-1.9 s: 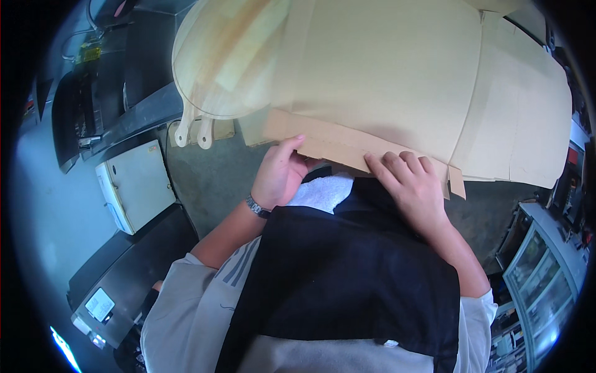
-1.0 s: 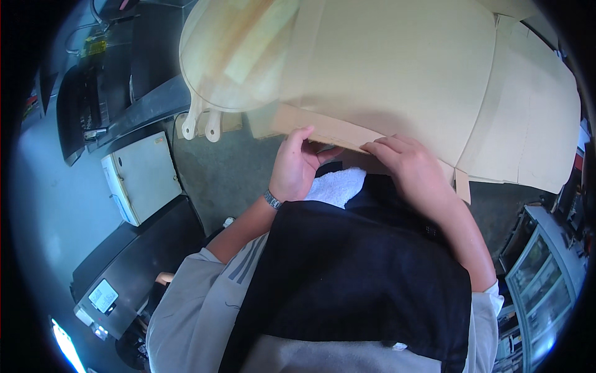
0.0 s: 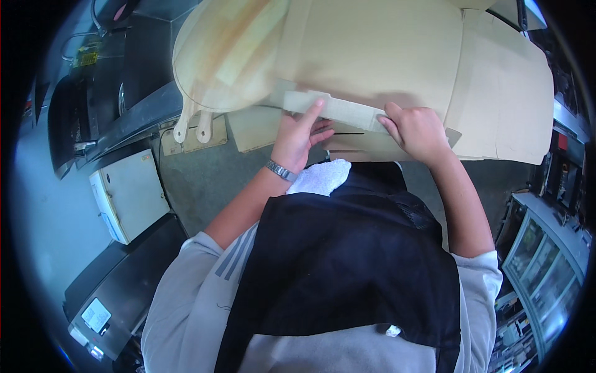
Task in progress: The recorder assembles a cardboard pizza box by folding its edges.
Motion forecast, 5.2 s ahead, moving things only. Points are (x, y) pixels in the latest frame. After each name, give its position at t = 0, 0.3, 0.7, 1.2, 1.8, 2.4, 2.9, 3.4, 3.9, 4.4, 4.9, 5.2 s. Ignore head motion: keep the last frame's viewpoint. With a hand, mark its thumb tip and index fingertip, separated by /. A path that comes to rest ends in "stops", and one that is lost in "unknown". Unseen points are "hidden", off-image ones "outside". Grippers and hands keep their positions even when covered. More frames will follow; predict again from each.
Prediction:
left hand: (318, 98)/(316, 99) (316, 94)/(315, 90) (321, 138)/(310, 124) (355, 120)/(360, 109) (350, 121)/(355, 111) (367, 128)/(373, 114) (371, 126)/(387, 113) (375, 134)/(380, 129) (366, 135)/(373, 134) (361, 142)/(377, 141) (378, 134)/(401, 127) (394, 138)/(417, 128)
right hand: (380, 122)/(397, 117) (389, 129)/(404, 116) (394, 131)/(404, 119) (387, 132)/(399, 122) (389, 137)/(397, 124) (412, 132)/(413, 123) (443, 160)/(446, 144) (441, 156)/(428, 135) (430, 163)/(424, 145) (420, 159)/(420, 149) (420, 154)/(456, 138) (417, 156)/(461, 139)

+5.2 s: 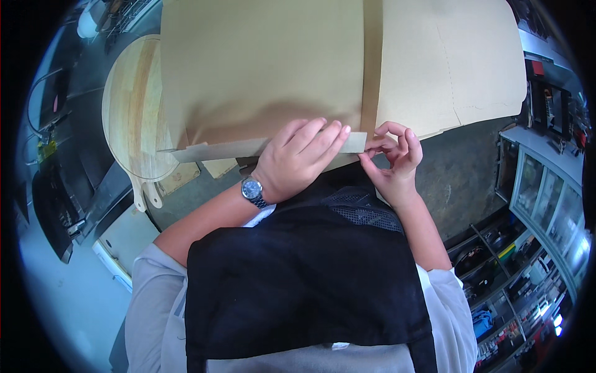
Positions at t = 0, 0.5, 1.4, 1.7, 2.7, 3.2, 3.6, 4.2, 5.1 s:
brown cardboard pizza box: (276, 63) (277, 61) (277, 46) (265, 48) (263, 50) (270, 58) stops
left hand: (322, 149)/(344, 129) (328, 150)/(343, 132) (167, 141)/(159, 127) (193, 138)/(194, 130) (200, 142)/(204, 130) (194, 149)/(189, 134) (202, 168)/(184, 145) (218, 167)/(200, 148) (227, 158)/(229, 145)
right hand: (360, 154)/(400, 126) (367, 149)/(378, 131) (378, 150)/(372, 128) (383, 147)/(377, 124) (393, 146)/(391, 123) (392, 151)/(393, 140) (391, 155)/(392, 145) (390, 155)/(385, 135) (374, 144)/(369, 131)

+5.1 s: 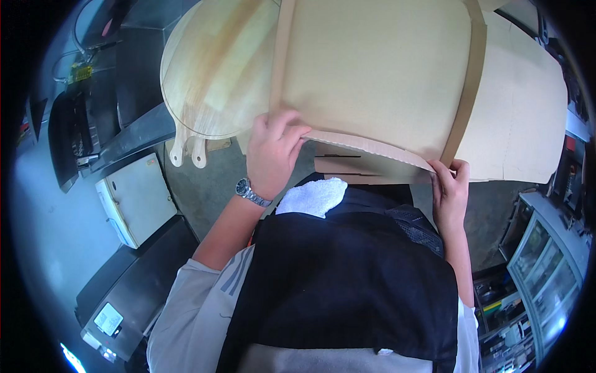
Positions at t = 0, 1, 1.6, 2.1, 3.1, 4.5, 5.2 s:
brown cardboard pizza box: (377, 63) (378, 54) (378, 52) (376, 51) (377, 64) (366, 94) (371, 100)
left hand: (298, 141)/(307, 129) (312, 125)/(315, 122) (305, 120)/(305, 108) (293, 115)/(293, 108) (292, 129)/(289, 100) (284, 169)/(286, 155) (279, 166)/(280, 149)
right hand: (433, 174)/(433, 161) (422, 160)/(430, 134) (404, 142)/(398, 131) (405, 138)/(401, 130) (408, 157)/(416, 149) (411, 215)/(425, 187) (422, 218)/(441, 187)

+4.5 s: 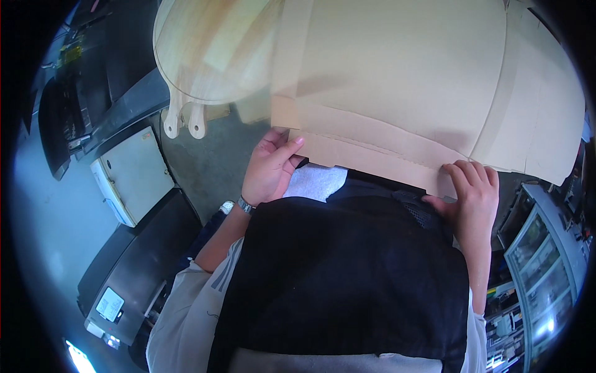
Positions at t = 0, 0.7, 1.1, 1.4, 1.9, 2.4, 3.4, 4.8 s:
left hand: (297, 139)/(298, 123) (291, 135)/(292, 116) (305, 132)/(307, 117) (307, 131)/(308, 117) (316, 128)/(322, 121) (327, 136)/(334, 127) (317, 134)/(326, 122) (312, 126)/(319, 101)
right hand: (434, 197)/(451, 169) (444, 202)/(466, 171) (444, 199)/(461, 173) (435, 188)/(447, 164) (358, 124)/(355, 112) (354, 119)/(355, 106) (372, 166)/(367, 133) (349, 147)/(351, 113)

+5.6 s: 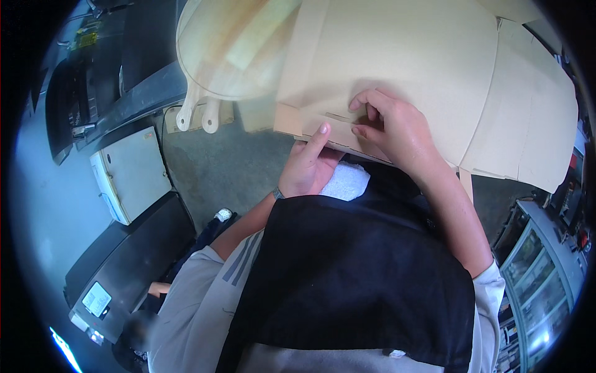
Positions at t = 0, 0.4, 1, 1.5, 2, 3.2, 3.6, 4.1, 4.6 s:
brown cardboard pizza box: (400, 65) (400, 65) (400, 64) (394, 66) (404, 69) (407, 90) (412, 56) (410, 49) (408, 71)
small cardboard scrap: (337, 117) (335, 116) (375, 81) (412, 51) (469, 105) hidden hidden hidden (423, 52)
left hand: (323, 121)/(334, 106) (320, 118)/(333, 105) (321, 118)/(332, 105) (305, 116)/(326, 106) (313, 155)/(322, 136) (415, 167)/(414, 148) (408, 160)/(403, 139) (416, 156)/(408, 134) (410, 158)/(412, 145)
right hand: (363, 129)/(362, 111) (352, 121)/(348, 110) (342, 117)/(342, 111) (413, 44)/(412, 49) (448, 100)/(444, 90) (437, 149)/(435, 139) (427, 156)/(429, 152) (425, 152)/(427, 147) (437, 117)/(435, 118)

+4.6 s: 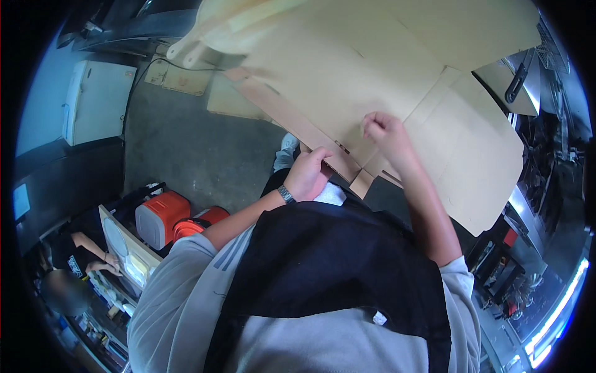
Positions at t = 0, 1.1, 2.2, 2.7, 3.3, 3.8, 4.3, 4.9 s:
brown cardboard pizza box: (352, 79) (350, 67) (351, 82) (347, 90) (344, 96) (340, 94) stops
small cardboard scrap: (366, 131) (454, 128) stops
left hand: (329, 149)/(335, 141) (328, 145)/(329, 136) (261, 105)/(253, 93) (270, 120)/(296, 102) (273, 135)/(284, 131) (272, 131)/(288, 123) (275, 127)/(295, 112) (292, 131)/(311, 127)
right hand: (365, 124)/(364, 126) (346, 173)/(343, 148) (347, 176)/(351, 158) (349, 177)/(356, 158) (377, 206)/(381, 197) (356, 200)/(369, 179) (351, 184)/(386, 173) (351, 184)/(362, 167)

